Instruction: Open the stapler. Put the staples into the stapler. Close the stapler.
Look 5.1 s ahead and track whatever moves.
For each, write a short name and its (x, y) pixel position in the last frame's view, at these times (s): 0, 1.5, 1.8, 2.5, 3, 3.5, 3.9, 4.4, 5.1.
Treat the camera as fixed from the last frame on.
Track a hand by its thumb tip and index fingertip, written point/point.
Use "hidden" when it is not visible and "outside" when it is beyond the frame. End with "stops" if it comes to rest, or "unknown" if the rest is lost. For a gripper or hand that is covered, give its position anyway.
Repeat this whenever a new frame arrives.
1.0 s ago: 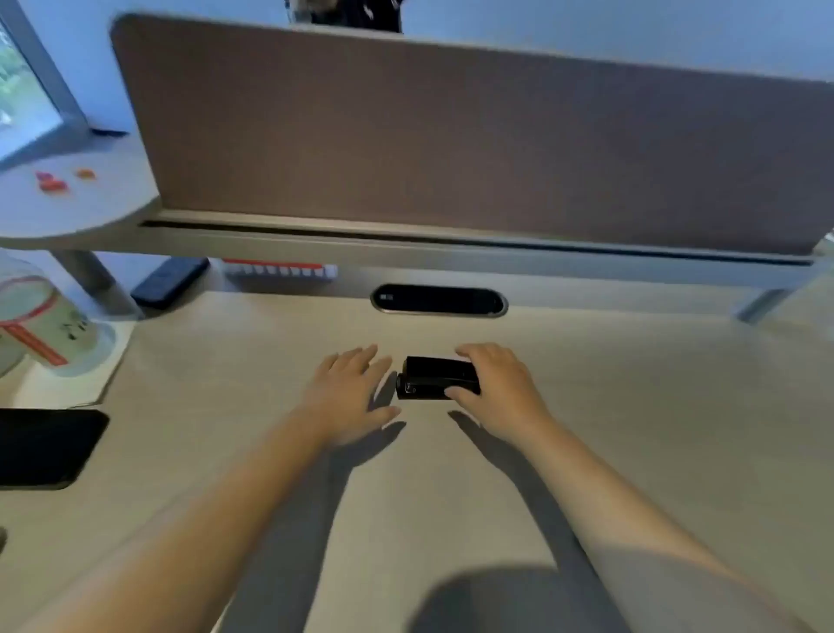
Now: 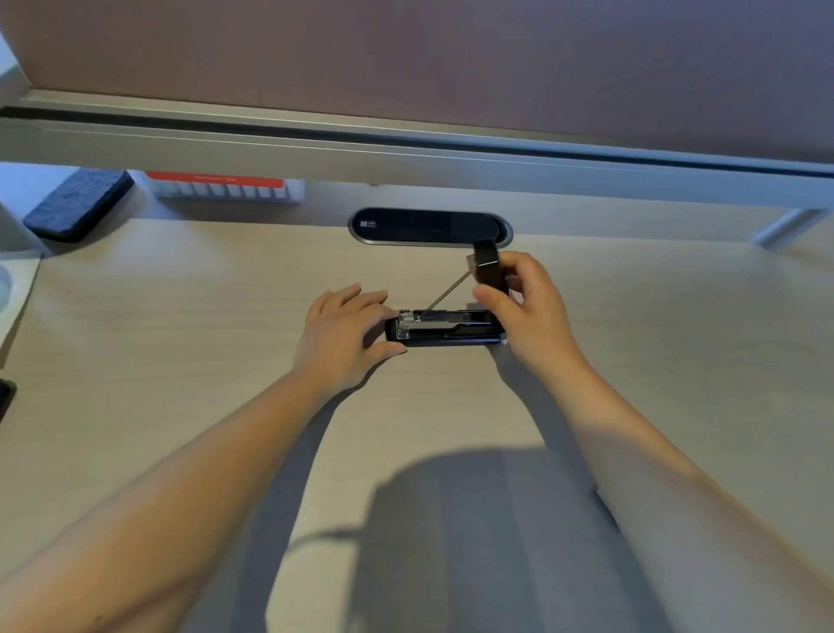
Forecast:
black stapler: (450, 326) (510, 412) (517, 457) outside outside outside outside outside outside
silver strip of staples: hidden (595, 480) (581, 508) (493, 629) outside outside outside outside outside
left hand: (402, 344)/(393, 311) (453, 433)/(435, 398) (456, 479)/(438, 442) outside/(445, 614) outside/(447, 608) outside/(446, 611) outside/(447, 612) outside/(398, 583) outside/(399, 578)
right hand: (471, 283)/(474, 260) (595, 496)/(604, 483) (590, 533)/(580, 511) outside outside outside outside outside/(598, 621) outside

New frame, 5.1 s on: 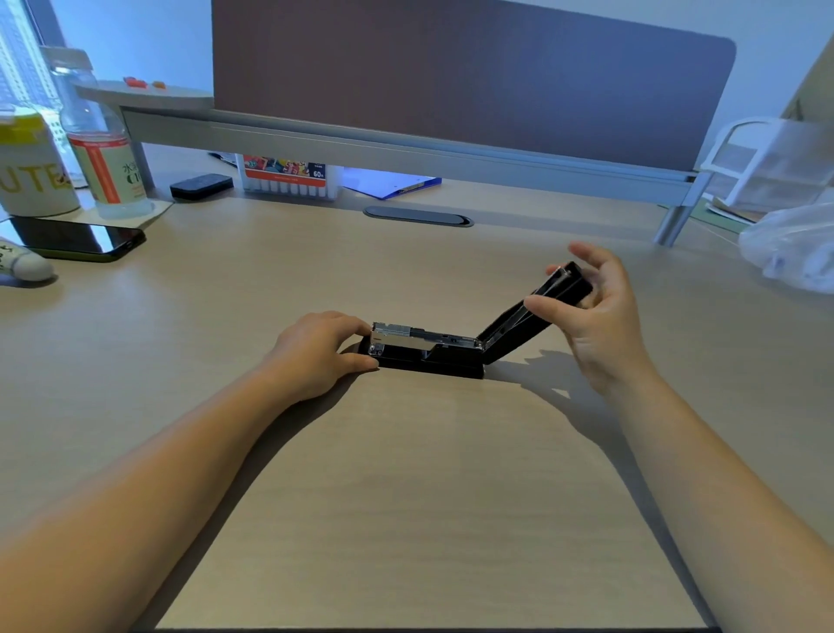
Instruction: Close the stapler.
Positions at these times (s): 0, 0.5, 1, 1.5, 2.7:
black stapler: (450, 352) (432, 343) (431, 339) (434, 341) (423, 253)
left hand: (379, 356)/(376, 329) (384, 359)/(381, 330) (396, 337)/(385, 296) (383, 358)/(398, 290) (394, 266)/(384, 258)
right hand: (519, 302)/(554, 247) (409, 322)/(413, 282) (445, 364)/(452, 306) (451, 364)/(459, 314) (442, 270)/(456, 250)

